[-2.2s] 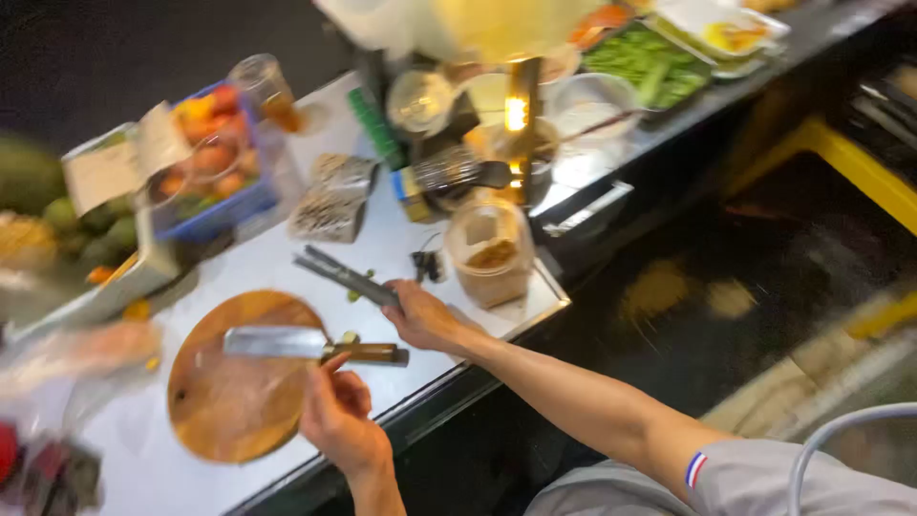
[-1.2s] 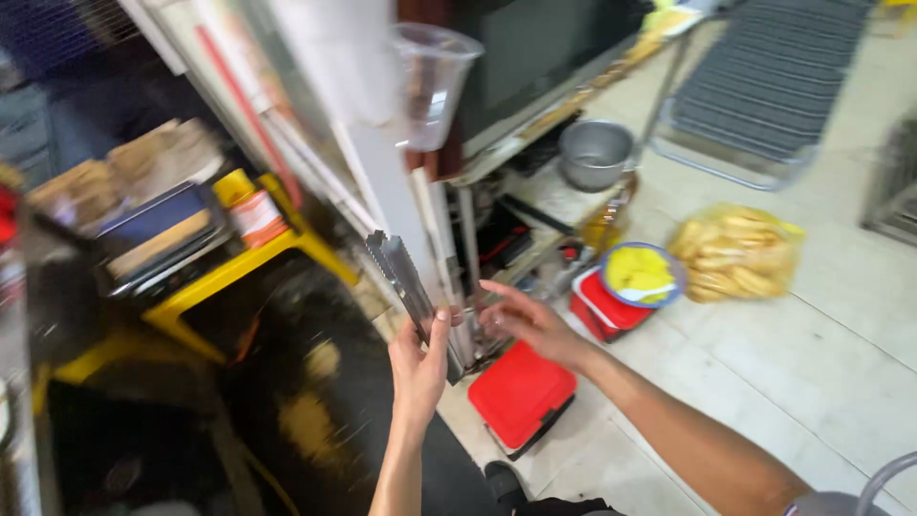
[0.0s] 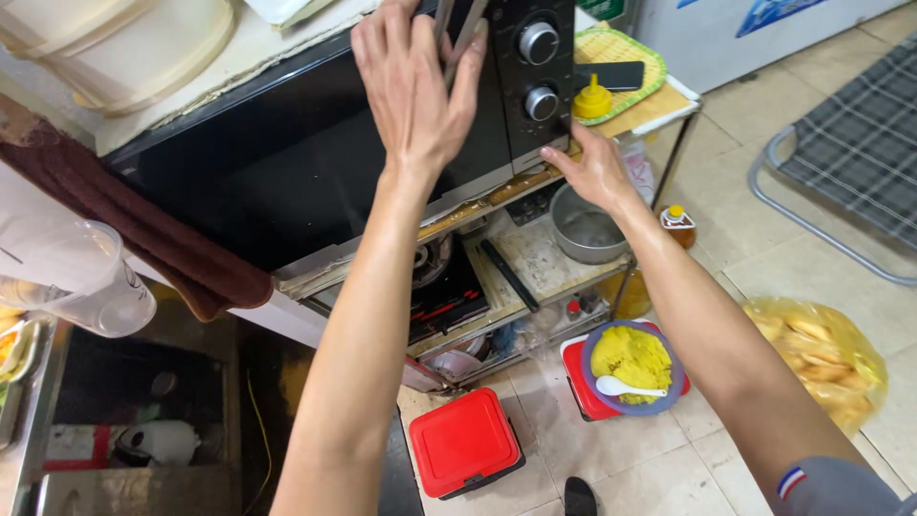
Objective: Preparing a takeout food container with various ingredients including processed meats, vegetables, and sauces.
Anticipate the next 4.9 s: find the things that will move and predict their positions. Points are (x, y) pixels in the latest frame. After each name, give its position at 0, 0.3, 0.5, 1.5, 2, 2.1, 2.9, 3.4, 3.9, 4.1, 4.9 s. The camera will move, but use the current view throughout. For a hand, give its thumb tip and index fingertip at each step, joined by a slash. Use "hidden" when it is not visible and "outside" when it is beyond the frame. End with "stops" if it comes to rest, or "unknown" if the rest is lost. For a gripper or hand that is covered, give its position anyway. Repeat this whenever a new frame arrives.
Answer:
metal tongs: (458, 29) (428, 41) (309, 125) outside outside outside (50, 509) outside outside outside outside
black microwave door: (315, 165) (287, 175) (304, 212) (204, 308) (263, 287) (254, 346) hidden hidden hidden hidden hidden
closed white foam box: hidden hidden hidden (335, 78) (416, 117) (399, 149) (289, 350) (71, 312) (65, 289) (78, 294) (24, 300)
left hand: (480, 37)/(439, 46) (446, 56)/(405, 48) (399, 174)/(355, 133) outside outside/(191, 484) outside outside/(27, 504) outside outside outside outside
right hand: (543, 155)/(554, 116) (514, 145)/(522, 117) (508, 143)/(515, 116) (343, 51)/(353, 47) (439, 132)/(443, 126) unknown

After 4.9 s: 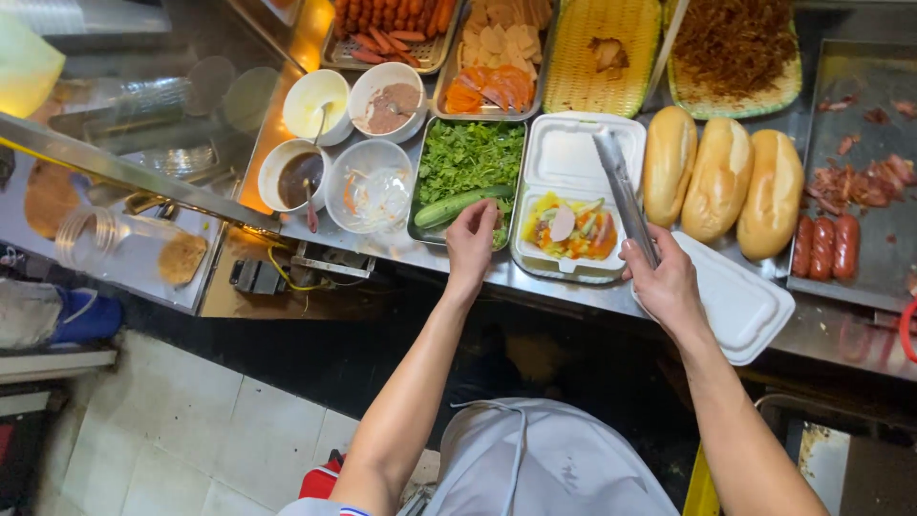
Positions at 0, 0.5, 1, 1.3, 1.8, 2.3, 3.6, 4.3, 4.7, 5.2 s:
metal tongs: (626, 201) (442, 92) (363, 40) (355, 58) (354, 52) (539, 153) (870, 231) stops
red-handled scissors: (910, 327) hidden hidden hidden hidden hidden outside (607, 288) (602, 290) (662, 268)
red sausage strips: hidden hidden (360, 56) (360, 56) (360, 56) (491, 152) (567, 200) (590, 215) (592, 219) (584, 223)
left hand: (492, 208)/(492, 200) (386, 203)/(396, 194) (277, 194)/(291, 185) (277, 186)/(294, 178) (284, 181)/(300, 176) (436, 144)/(439, 119) (547, 191)/(550, 193) (568, 209)/(574, 211) (570, 208)/(577, 208) (534, 214)/(525, 204)
right hand: (626, 243)/(634, 229) (472, 114)/(480, 93) (397, 54)/(399, 43) (393, 76)/(399, 62) (395, 67)/(398, 53) (595, 178)/(592, 161) (896, 349)/outside (609, 295)/(582, 303) (600, 298)/(573, 303) (642, 269)/(648, 269)

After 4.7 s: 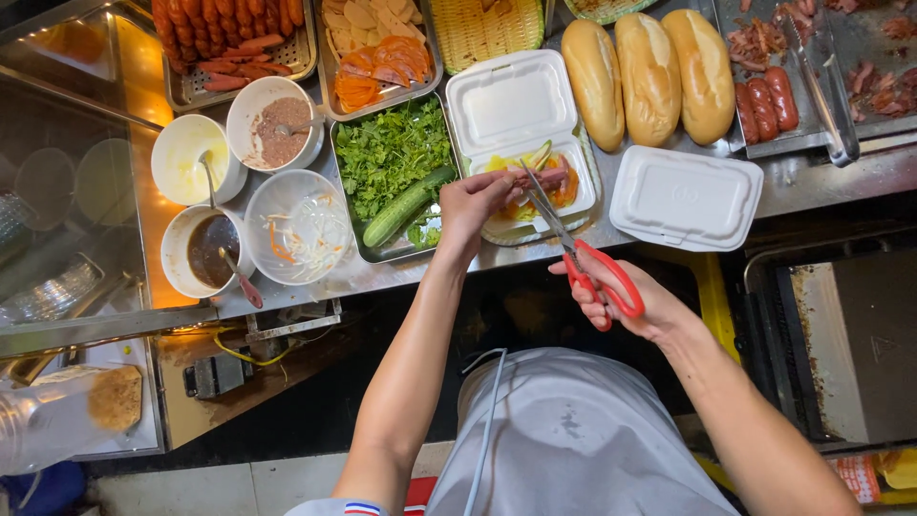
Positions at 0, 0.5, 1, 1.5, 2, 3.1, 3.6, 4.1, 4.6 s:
metal tongs: (820, 86) (820, 86) (820, 86) (820, 86) (820, 86) (256, 315) (201, 304) (234, 295) (206, 299)
open foam box with yellow rice: (521, 143) (521, 143) (513, 132) (500, 121) (490, 136) (180, 416) (172, 403) (174, 405) (189, 389)
red-handled scissors: (583, 254) (630, 203) (596, 164) (729, 136) (885, 97) hidden hidden hidden hidden
red sausage strips: (533, 178) (527, 185) (524, 166) (534, 154) (529, 190) (230, 428) (223, 406) (232, 398) (234, 379)
white pickled vegetable shreds: hidden hidden hidden hidden hidden (255, 307) (255, 307) (255, 307) (219, 314)
left hand: (507, 178)/(513, 174) (473, 201)/(458, 192) (465, 177)/(475, 189) (443, 174)/(485, 147) (461, 203)/(482, 176) (166, 498)/(185, 438) (170, 481)/(185, 425) (186, 478)/(195, 427) (197, 457)/(205, 409)
right hand: (583, 261)/(556, 273) (609, 211)/(611, 204) (573, 179)/(597, 159) (705, 141)/(730, 108) (820, 124)/(861, 107) (338, 249)/(344, 234) (292, 251)/(279, 233) (322, 247)/(297, 233) (300, 231)/(275, 218)

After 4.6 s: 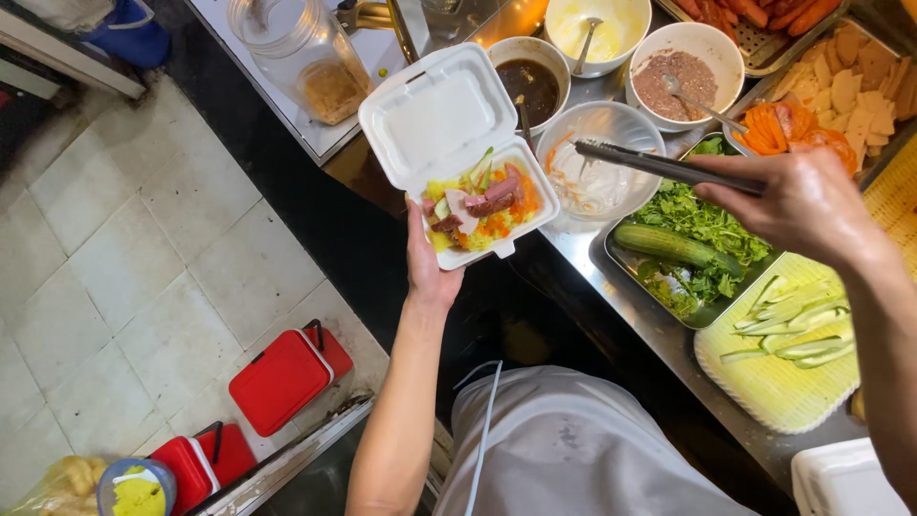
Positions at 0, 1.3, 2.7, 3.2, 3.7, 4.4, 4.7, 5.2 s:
metal tongs: (671, 169) (637, 221) (828, 289) (828, 289) (722, 249) outside outside outside
open foam box with yellow rice: (458, 156) (525, 131) (696, 121) (682, 112) (666, 109) (873, 176) (857, 162) (874, 183)
red sausage strips: (494, 195) (563, 176) (713, 172) (701, 163) (684, 159) (874, 226) (862, 214) (845, 260)
white pickled vegetable shreds: (576, 158) (525, 192) (659, 168) (650, 161) (634, 160) (827, 212) (812, 202) (806, 221)
piece of roast pork: hidden hidden outside outside outside outside outside (798, 234)
left hand: (408, 201)/(443, 179) (458, 178)/(508, 159) (605, 129)/(657, 137) (593, 124)/(642, 130) (590, 127)/(635, 125) (791, 163)/(827, 177) (783, 150)/(816, 161) (793, 166)/(824, 186)
right hand: (706, 197)/(699, 163) (686, 269)/(684, 213) outside outside (712, 282)/(748, 273) outside outside outside

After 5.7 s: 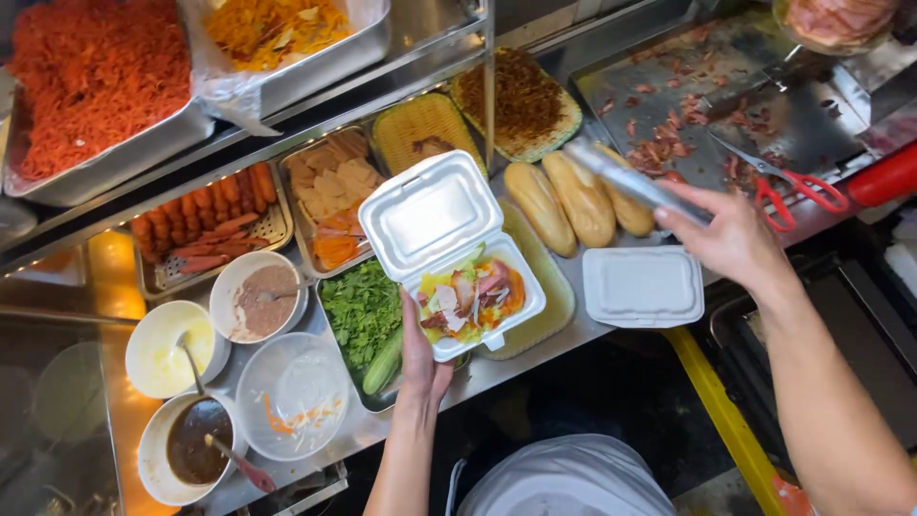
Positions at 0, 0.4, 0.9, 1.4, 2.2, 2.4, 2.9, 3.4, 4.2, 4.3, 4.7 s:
metal tongs: (642, 186) (678, 178) (665, 153) (750, 171) (706, 180) (737, 177) (688, 242) (359, 222) (53, 179) (57, 181) (55, 149)
open foam box with yellow rice: (451, 255) (536, 256) (576, 223) (578, 184) (563, 214) (562, 222) (527, 263) (301, 375) (136, 400) (141, 390) (150, 381)
red sausage strips: (490, 282) (570, 292) (612, 257) (617, 209) (603, 236) (604, 243) (584, 288) (353, 384) (183, 402) (187, 393) (194, 386)
white pickled vegetable shreds: (458, 305) (534, 310) (576, 276) (586, 229) (575, 259) (577, 268) (555, 321) (334, 430) (165, 446) (168, 438) (176, 430)
piece of roast pork: (464, 288) (525, 305) (559, 276) (572, 227) (559, 261) (561, 268) (543, 303) (371, 381) (242, 389) (247, 382) (252, 376)
grilled meat scraps: hidden (639, 153) (621, 133) (649, 152) (591, 243) (592, 251) (563, 283) (348, 378) (182, 393) (187, 386) (194, 379)
clump of pale shredded topping: hidden hidden hidden hidden hidden hidden hidden (80, 201) (80, 201) (80, 201) (69, 181)
left hand: (404, 295)/(438, 272) (483, 291)/(515, 279) (529, 263)/(551, 259) (536, 229)/(561, 221) (527, 259)/(546, 253) (528, 265)/(551, 252) (490, 324)/(517, 302) (257, 456)/(301, 399) (83, 479)/(134, 420) (89, 467)/(140, 410) (98, 456)/(147, 401)
right hand: (661, 219)/(666, 185) (684, 201)/(691, 177) (681, 174)/(682, 152) (785, 192)/(768, 158) (728, 198)/(725, 175) (759, 200)/(752, 172) (729, 253)/(693, 221) (400, 245)/(366, 205) (60, 185)/(89, 162) (66, 187)/(66, 157) (59, 164)/(82, 137)

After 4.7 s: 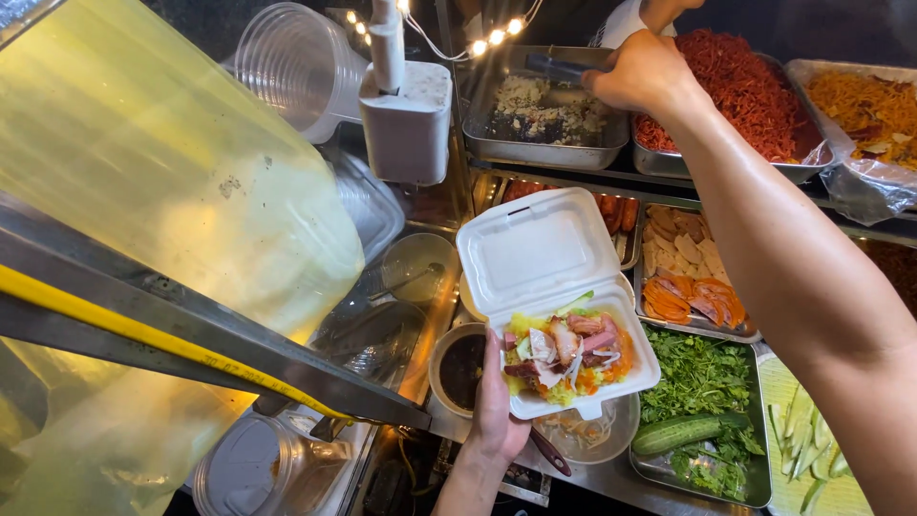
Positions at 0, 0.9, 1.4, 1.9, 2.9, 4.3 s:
metal tongs: (569, 70) (675, 302) (716, 415) (808, 439) (793, 397) (756, 403)
open foam box with yellow rice: (557, 302) (534, 288) (552, 320) (580, 336) (591, 412) outside
sauce ladle with reddish handle: (545, 447) (545, 447) (545, 447) (545, 447) hidden (547, 359)
red sausage strips: (596, 334) (575, 314) (599, 350) (627, 365) (648, 430) outside
white pickled vegetable shreds: (553, 357) (539, 340) hidden hidden hidden hidden
piece of roast pork: (565, 340) (546, 322) hidden hidden hidden hidden
grilled meat scraps: (583, 324) (563, 305) hidden hidden hidden hidden
clump of pale shredded topping: (524, 95) (551, 273) (568, 361) (599, 368) (582, 438) outside
left hand: (491, 334)/(531, 313) (479, 323)/(515, 306) (545, 387)/(544, 346) (569, 410)/(565, 362) (545, 489)/(583, 440) outside
right hand: (583, 86)/(604, 73) (711, 331)/(687, 291) (763, 469)/(746, 410) (850, 505)/(830, 445) (845, 462)/(839, 419) (573, 362)/(566, 350)

